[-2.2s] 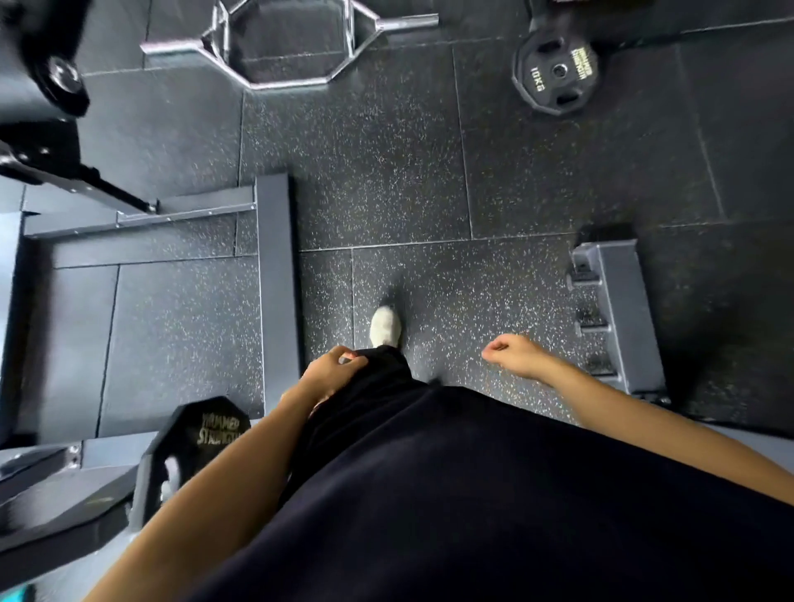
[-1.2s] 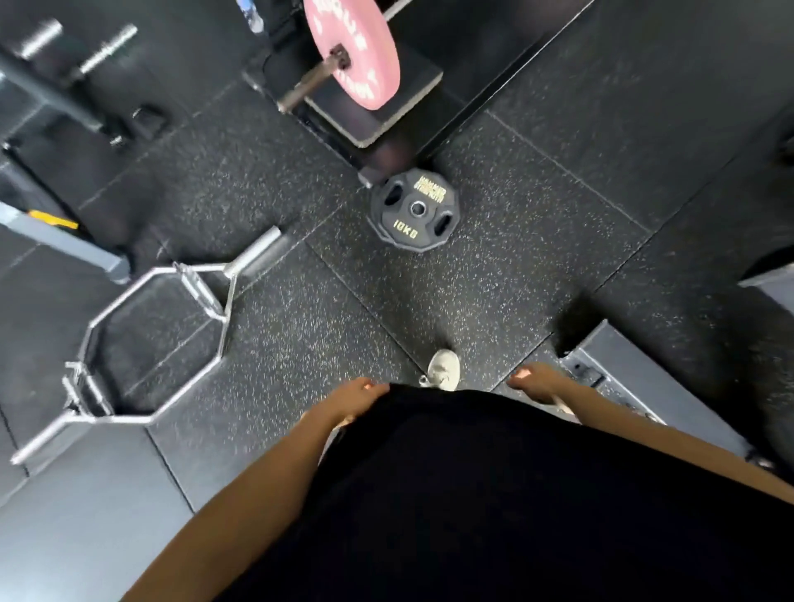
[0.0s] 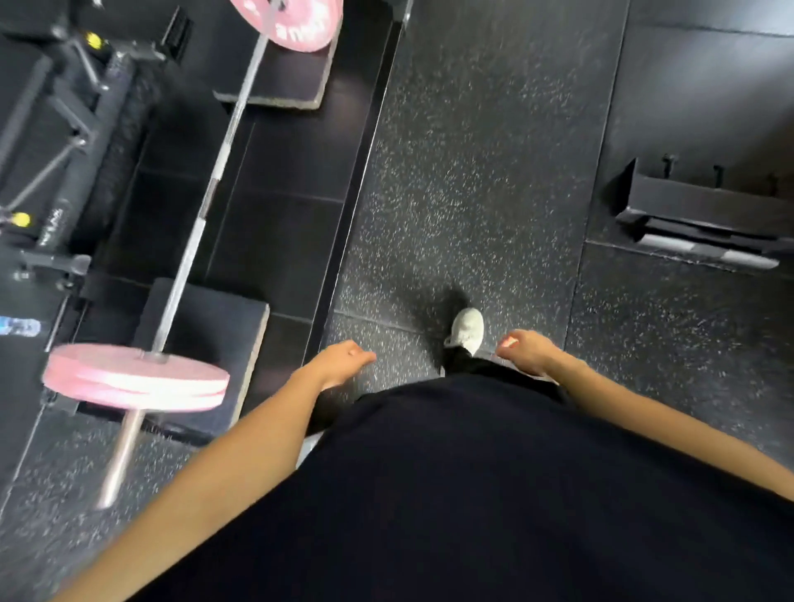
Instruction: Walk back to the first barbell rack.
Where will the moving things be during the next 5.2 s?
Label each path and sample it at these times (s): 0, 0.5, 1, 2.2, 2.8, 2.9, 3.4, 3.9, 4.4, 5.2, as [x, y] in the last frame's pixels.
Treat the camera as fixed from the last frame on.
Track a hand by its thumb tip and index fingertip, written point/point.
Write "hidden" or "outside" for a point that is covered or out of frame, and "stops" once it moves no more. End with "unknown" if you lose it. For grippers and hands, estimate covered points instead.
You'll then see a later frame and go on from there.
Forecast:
left hand: [376, 356]/[363, 363] [424, 136]/[416, 151] outside outside outside outside outside outside outside outside
right hand: [495, 352]/[498, 348] [528, 156]/[529, 163] outside outside outside outside outside outside outside outside

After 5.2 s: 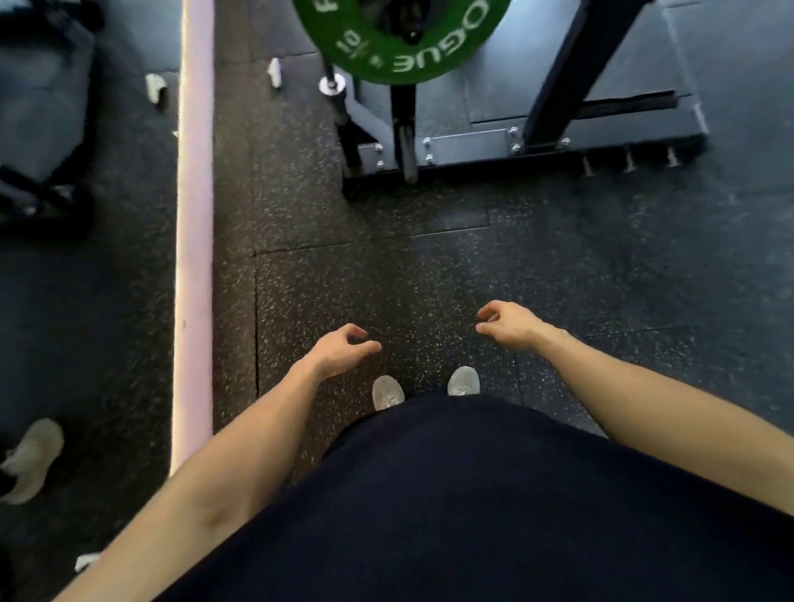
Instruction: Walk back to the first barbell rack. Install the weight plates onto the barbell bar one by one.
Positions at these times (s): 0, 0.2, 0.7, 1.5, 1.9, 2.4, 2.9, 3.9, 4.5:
left hand: [380, 343]/[365, 336] [384, 307]/[370, 297] [376, 81]/[351, 65] unknown
right hand: [476, 327]/[479, 316] [491, 304]/[494, 289] [530, 135]/[538, 97] unknown

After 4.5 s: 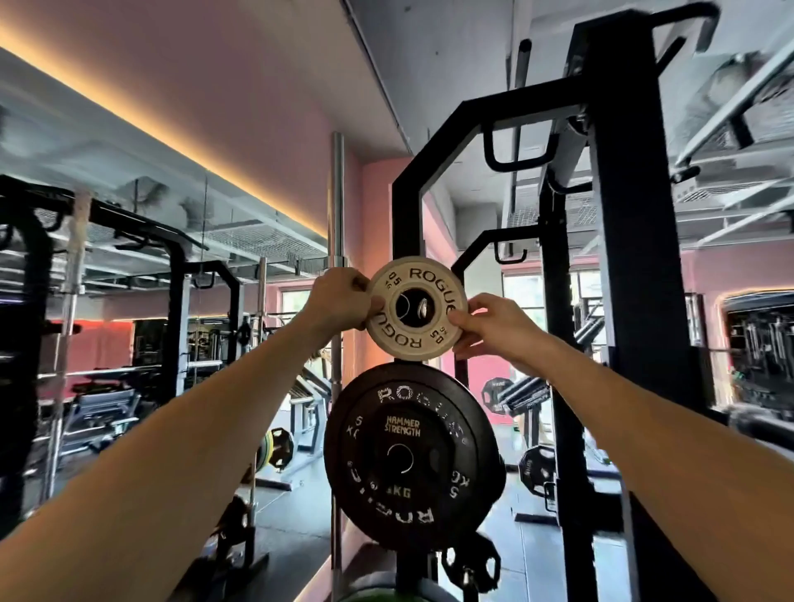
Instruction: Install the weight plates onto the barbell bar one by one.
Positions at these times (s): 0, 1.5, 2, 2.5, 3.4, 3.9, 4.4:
small white Rogue weight plate: [416, 308] outside outside outside [780, 428] [759, 424] [757, 424]
left hand: [378, 305]/[375, 297] outside outside outside [727, 432]/[735, 425] [713, 428]/[716, 426] outside/[760, 473]
right hand: [451, 317]/[461, 318] outside outside outside outside [787, 431]/[790, 433] outside

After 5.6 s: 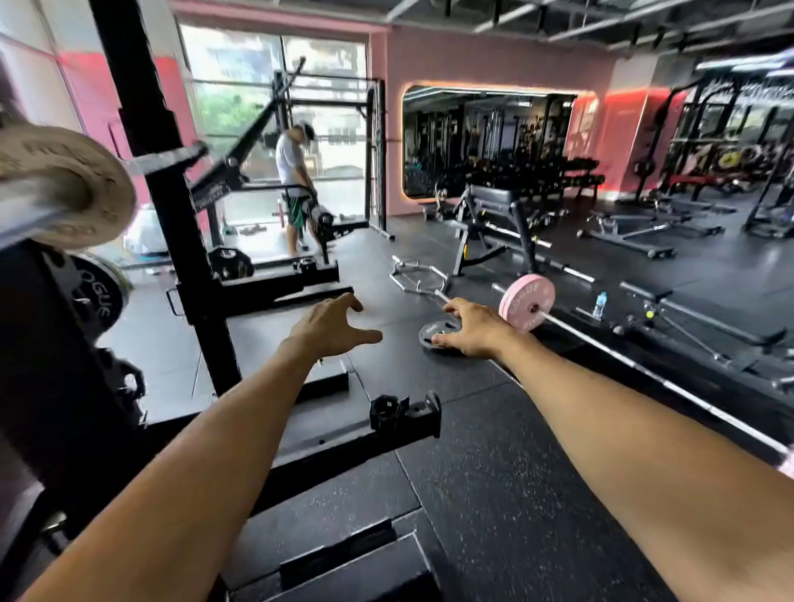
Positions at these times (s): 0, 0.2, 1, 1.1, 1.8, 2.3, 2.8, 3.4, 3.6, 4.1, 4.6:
black barbell collar clamp: [386, 412] [386, 412] [393, 404] [394, 398] [385, 380] [276, 458] hidden hidden hidden outside outside
left hand: [383, 338]/[363, 314] [385, 364]/[370, 345] [383, 416]/[383, 410] [382, 408]/[384, 401] [359, 350]/[359, 369] [155, 397]/[212, 411] unknown
right hand: [429, 342]/[443, 312] [420, 360]/[429, 340] [413, 397]/[414, 400] [412, 389]/[416, 394] [422, 366]/[427, 355] [365, 443]/[376, 415] unknown

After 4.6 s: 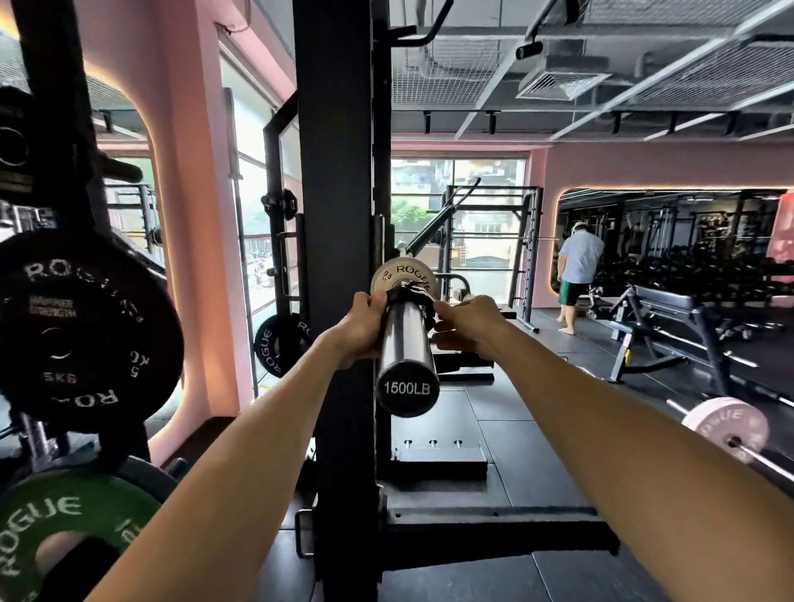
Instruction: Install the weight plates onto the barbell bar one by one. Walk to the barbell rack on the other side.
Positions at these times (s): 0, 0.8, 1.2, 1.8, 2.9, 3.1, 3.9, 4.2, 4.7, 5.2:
black barbell collar clamp: [409, 303] [408, 287] [407, 281] [409, 280] [406, 283] [406, 283] hidden hidden hidden hidden
left hand: [383, 289]/[381, 306] [385, 275]/[385, 284] [387, 275]/[386, 282] [406, 252]/[412, 280] [386, 302]/[379, 314] [373, 380]/[368, 381] outside unknown
right hand: [429, 306]/[443, 315] [422, 289]/[436, 296] [420, 264]/[419, 274] [431, 282]/[427, 286] [434, 315]/[423, 311] [436, 372]/[434, 375] outside unknown

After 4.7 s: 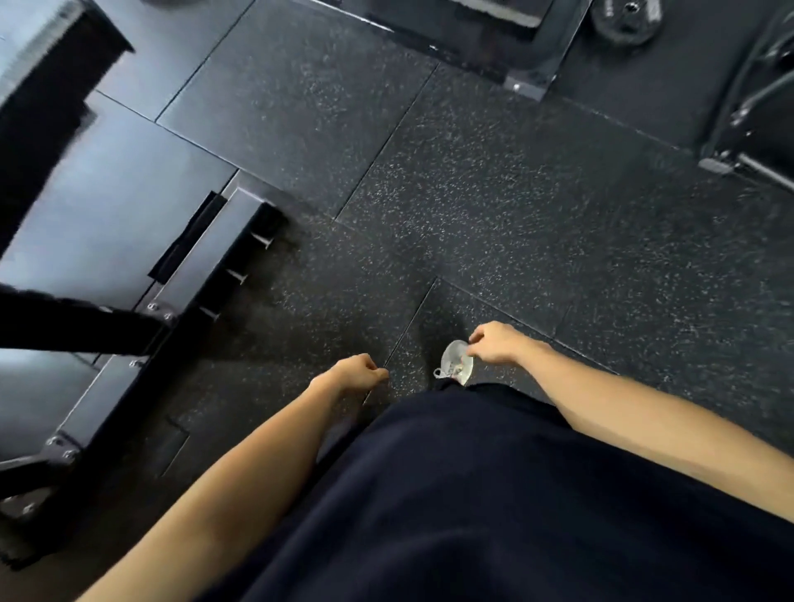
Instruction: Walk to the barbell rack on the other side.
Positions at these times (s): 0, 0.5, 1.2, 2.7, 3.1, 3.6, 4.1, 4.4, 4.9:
left hand: [388, 370]/[374, 374] [393, 240]/[383, 248] [282, 63]/[278, 81] outside outside outside outside outside outside
right hand: [465, 353]/[470, 347] [460, 217]/[462, 217] [331, 11]/[342, 22] outside outside outside outside outside outside

